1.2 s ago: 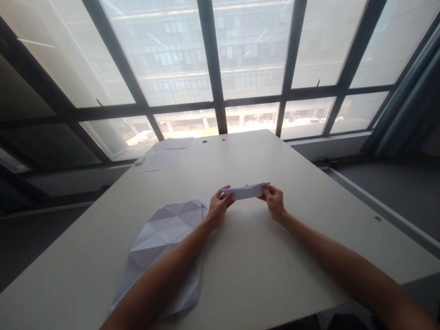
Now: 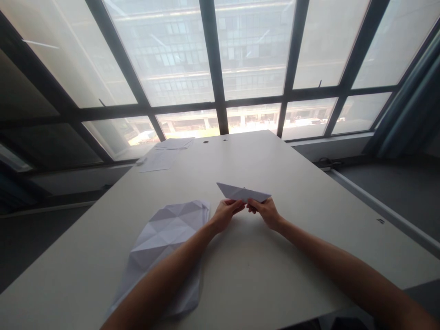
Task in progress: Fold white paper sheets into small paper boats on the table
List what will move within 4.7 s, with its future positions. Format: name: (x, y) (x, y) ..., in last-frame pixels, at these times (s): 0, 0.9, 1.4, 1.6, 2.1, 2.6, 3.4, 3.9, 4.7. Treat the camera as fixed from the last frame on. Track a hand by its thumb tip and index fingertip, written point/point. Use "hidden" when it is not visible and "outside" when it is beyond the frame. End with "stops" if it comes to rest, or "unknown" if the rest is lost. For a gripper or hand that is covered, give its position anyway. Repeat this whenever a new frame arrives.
small white paper boat: (244, 194) (243, 195) (226, 193) (231, 195) (234, 197) (237, 201) (238, 209) (241, 203) (240, 202)
left hand: (242, 200)/(245, 202) (229, 191)/(233, 192) (227, 191)/(224, 187) (230, 193)/(228, 189) (234, 194)/(231, 189) (240, 200)/(239, 197) (222, 188)/(223, 189) (229, 193)/(235, 191) (246, 208)/(247, 206)
right hand: (248, 200)/(248, 205) (247, 201)/(251, 209) (247, 200)/(247, 207) (246, 201)/(247, 202) (257, 191)/(254, 206) (247, 201)/(246, 204) (245, 213)/(247, 217) (248, 208)/(251, 214) (244, 213)/(252, 218)

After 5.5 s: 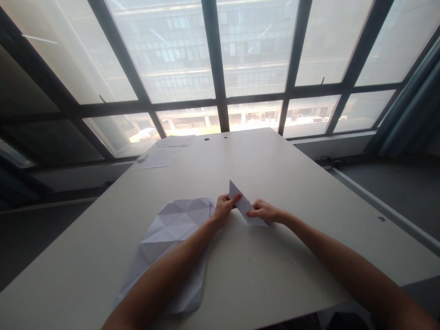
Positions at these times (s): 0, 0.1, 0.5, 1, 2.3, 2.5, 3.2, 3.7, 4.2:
small white paper boat: (245, 206) (244, 206) (253, 192) (248, 195) (247, 203) (246, 203) (248, 203) (249, 205) (249, 201)
left hand: (242, 195)/(243, 198) (238, 192)/(241, 196) (237, 191)/(234, 182) (248, 201)/(243, 185) (245, 200)/(245, 205) (245, 202)/(248, 198) unknown
right hand: (248, 214)/(253, 219) (248, 215)/(253, 219) (251, 201)/(256, 209) (245, 207)/(252, 214) (251, 199)/(254, 207) (249, 201)/(252, 209) (250, 202)/(255, 211) (251, 200)/(255, 208) (253, 198)/(258, 206)

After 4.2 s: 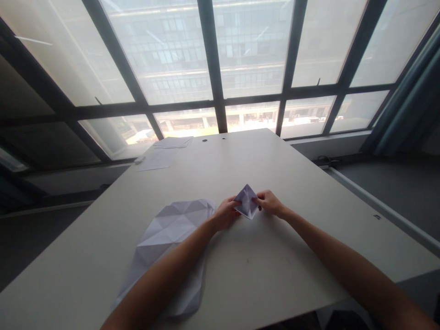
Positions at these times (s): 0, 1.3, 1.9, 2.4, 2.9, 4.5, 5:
small white paper boat: (247, 202) (246, 200) (253, 181) (254, 165) (255, 164) (250, 162) (251, 163)
left hand: (243, 204)/(247, 200) (244, 203)/(247, 199) (234, 194)/(236, 190) (234, 194)/(236, 191) (234, 195)/(235, 191) (236, 196)/(239, 194) (230, 201)/(241, 211)
right hand: (251, 199)/(256, 206) (251, 200)/(255, 205) (256, 178)/(259, 182) (254, 163)/(256, 162) (255, 157)/(259, 154) (254, 157)/(255, 162) unknown

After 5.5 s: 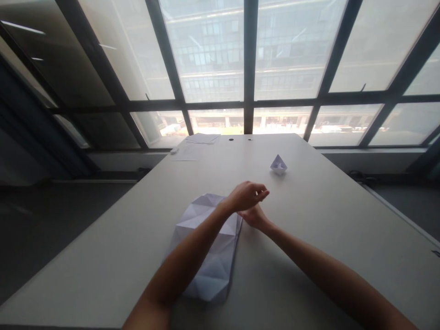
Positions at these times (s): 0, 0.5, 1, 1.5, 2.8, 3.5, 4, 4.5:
creased white paper sheet: (206, 235) (218, 235) (280, 221) (277, 217) (284, 200) (280, 212) (275, 213) (276, 211)
left hand: (265, 194)/(264, 198) (231, 188)/(235, 181) (267, 207)/(270, 197) (261, 211)/(261, 191) (264, 190)/(259, 182) (275, 210)/(278, 200) (278, 219)/(276, 200) (270, 209)/(262, 195)

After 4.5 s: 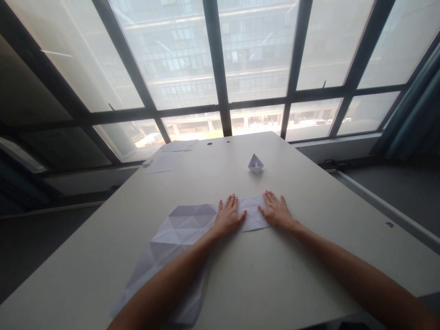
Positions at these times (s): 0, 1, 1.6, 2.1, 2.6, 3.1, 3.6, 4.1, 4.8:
left hand: (246, 212)/(238, 198) (245, 212)/(249, 202) (250, 217)/(250, 201) (252, 219)/(251, 201) (243, 209)/(239, 197) (240, 206)/(235, 187) (253, 218)/(258, 205) (253, 219)/(259, 209) (250, 214)/(255, 211)
right hand: (260, 206)/(263, 194) (261, 212)/(251, 207) (252, 227)/(250, 207) (254, 218)/(248, 205) (252, 218)/(249, 204) (259, 214)/(253, 202) (260, 214)/(253, 201) (261, 212)/(253, 203) (257, 216)/(254, 213)

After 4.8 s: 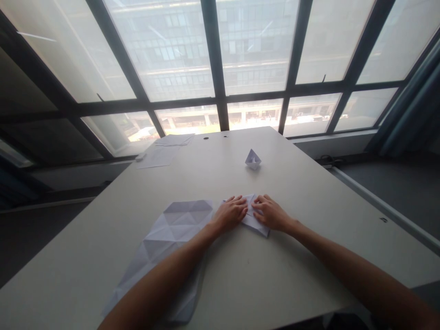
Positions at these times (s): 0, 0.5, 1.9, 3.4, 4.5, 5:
creased white paper sheet: (251, 215) (250, 216) (248, 213) (247, 217) (247, 205) (250, 206)
left hand: (247, 210)/(252, 207) (250, 214)/(255, 203) (247, 209)/(246, 195) (249, 213)/(244, 196) (244, 201)/(241, 191) (237, 193)/(241, 198)
right hand: (254, 213)/(251, 210) (256, 205)/(253, 195) (253, 210)/(254, 200) (254, 209)/(249, 205) (256, 206)/(256, 205) (256, 206)/(257, 207)

